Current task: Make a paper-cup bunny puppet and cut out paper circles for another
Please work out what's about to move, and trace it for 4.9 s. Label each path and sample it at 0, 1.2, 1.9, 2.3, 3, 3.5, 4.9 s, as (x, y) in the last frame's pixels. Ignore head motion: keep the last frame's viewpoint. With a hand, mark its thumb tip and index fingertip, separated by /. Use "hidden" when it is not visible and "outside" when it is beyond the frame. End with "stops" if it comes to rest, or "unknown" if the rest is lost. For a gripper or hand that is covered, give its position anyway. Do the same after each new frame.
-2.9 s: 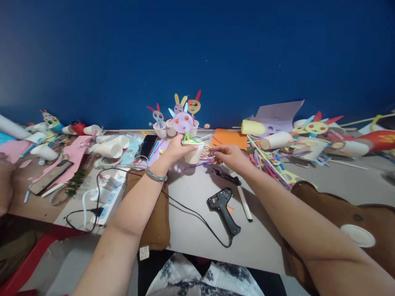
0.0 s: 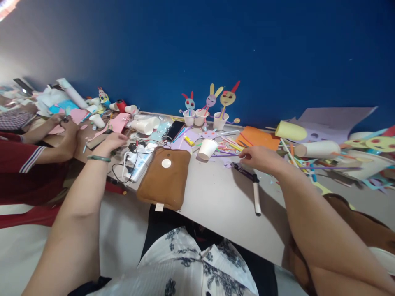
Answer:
yellow glue stick: (188, 141) (223, 140) (230, 146) (226, 150) (217, 152) (218, 150) (225, 150)
left hand: (130, 143)/(127, 139) (227, 143)/(225, 132) (229, 151)/(231, 135) (228, 148)/(225, 146) (226, 148)/(218, 150) (227, 148)/(220, 149) (226, 142)/(220, 144)
right hand: (242, 160)/(239, 158) (231, 141)/(229, 141) (234, 141)/(231, 139) (222, 150)/(223, 151) (219, 153)/(220, 154) (220, 152)/(221, 153) (223, 150)/(218, 148)

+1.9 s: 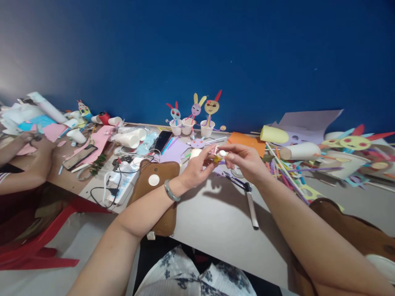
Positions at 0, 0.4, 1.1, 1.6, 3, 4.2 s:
yellow glue stick: (219, 155) (216, 160) (207, 162) (207, 160) (215, 161) (211, 152)
left hand: (218, 163)/(218, 145) (217, 160)/(214, 157) (215, 161)/(207, 161) (215, 160)/(209, 160) (213, 156)/(208, 156) (201, 141)/(202, 148)
right hand: (222, 153)/(218, 150) (211, 162)/(212, 162) (209, 165)/(209, 165) (209, 163)/(210, 164) (212, 162)/(206, 160) (211, 157)/(212, 157)

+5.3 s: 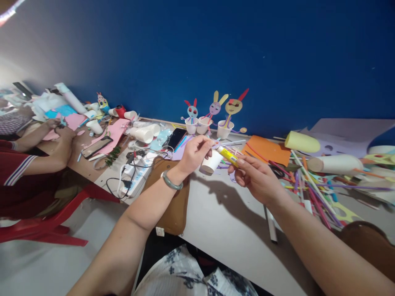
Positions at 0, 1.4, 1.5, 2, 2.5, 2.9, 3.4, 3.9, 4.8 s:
yellow glue stick: (228, 155) (253, 154) (254, 154) (254, 157) (243, 157) (241, 157) (249, 146) (244, 149) (251, 160)
left hand: (217, 139)/(212, 147) (220, 145)/(213, 156) (217, 145)/(214, 144) (225, 151)/(220, 155) (238, 164)/(225, 168) (235, 160)/(225, 169) (235, 159)/(224, 164) (230, 152)/(217, 163) (235, 196)/(230, 190)
right hand: (234, 159)/(230, 161) (258, 150)/(259, 151) (258, 146)/(264, 152) (257, 140)/(259, 154) (253, 147)/(246, 156) (250, 146)/(246, 158) (254, 145)/(250, 148) (250, 151)/(249, 153) (250, 160)/(253, 162)

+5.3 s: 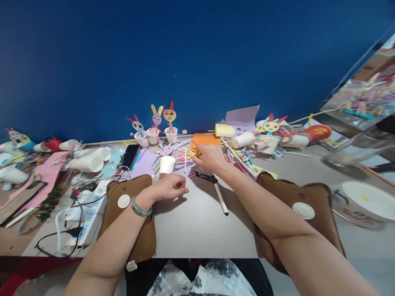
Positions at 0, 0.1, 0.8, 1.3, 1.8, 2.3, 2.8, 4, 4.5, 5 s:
yellow glue stick: (194, 153) (194, 150) (192, 152) (182, 150) (174, 157) (173, 156) (170, 157) (172, 172) (173, 172) (169, 174)
yellow paper cup: (225, 130) (225, 130) (225, 130) (225, 130) (225, 130) (225, 130) (225, 130) (225, 130) (218, 131) (231, 117)
left hand: (187, 190)/(179, 191) (187, 190)/(179, 191) (185, 188)/(182, 189) (169, 153)/(166, 149) (167, 153)/(168, 147) (160, 152)/(164, 149) (156, 154)/(162, 154) (171, 158)/(171, 157) (172, 160)/(173, 158) (174, 161)/(168, 151)
right hand: (194, 154)/(197, 152) (194, 154)/(197, 152) (189, 155)/(192, 157) (183, 146)/(184, 152) (173, 161)/(176, 159) (173, 161)/(174, 160) (172, 162)/(174, 164) (192, 149)/(202, 150) (219, 138)/(223, 133) (231, 126)/(236, 125)

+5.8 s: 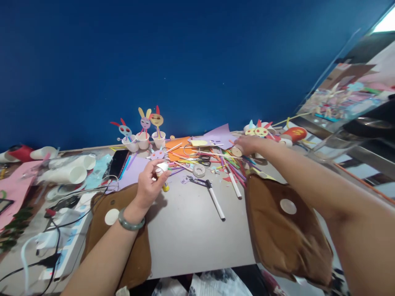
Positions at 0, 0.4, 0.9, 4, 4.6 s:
yellow glue stick: (165, 186) (165, 186) (151, 163) (158, 184) (159, 180)
cup puppet with yellow face and red ears: (262, 136) (262, 136) (256, 152) (226, 140) (226, 140)
left hand: (169, 171)/(164, 162) (171, 171)/(162, 161) (145, 153)/(145, 155) (163, 175)/(161, 180) (168, 175)/(163, 181)
right hand: (238, 150)/(233, 146) (227, 133)/(225, 117) (255, 137)/(259, 133) (227, 153)/(234, 135) (270, 131)/(264, 126)

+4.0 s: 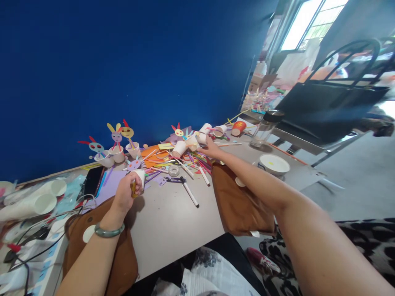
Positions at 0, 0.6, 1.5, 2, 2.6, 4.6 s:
yellow glue stick: (134, 188) (134, 185) (134, 180) stops
left hand: (138, 179)/(136, 184) (142, 178)/(138, 185) (147, 176)/(138, 185) (147, 177)/(138, 185) (145, 176)/(137, 183) (148, 178)/(140, 183)
right hand: (194, 150)/(197, 135) (221, 128)/(217, 124) (200, 141)/(195, 131) (197, 149)/(194, 142) (208, 137)/(206, 136) unknown

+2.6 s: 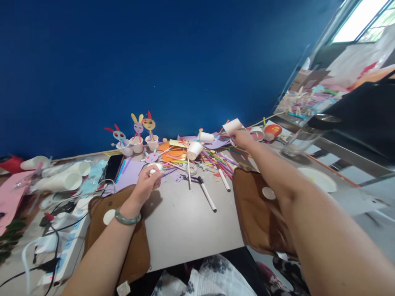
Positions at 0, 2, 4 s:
yellow glue stick: (152, 173) (155, 174) outside
brown hot-water bag: (260, 210) hidden (246, 193)
brown hot-water bag with white tag: (117, 234) (117, 234) (67, 288)
left hand: (166, 171)/(156, 177) (168, 174)/(159, 178) (102, 255)/(106, 260)

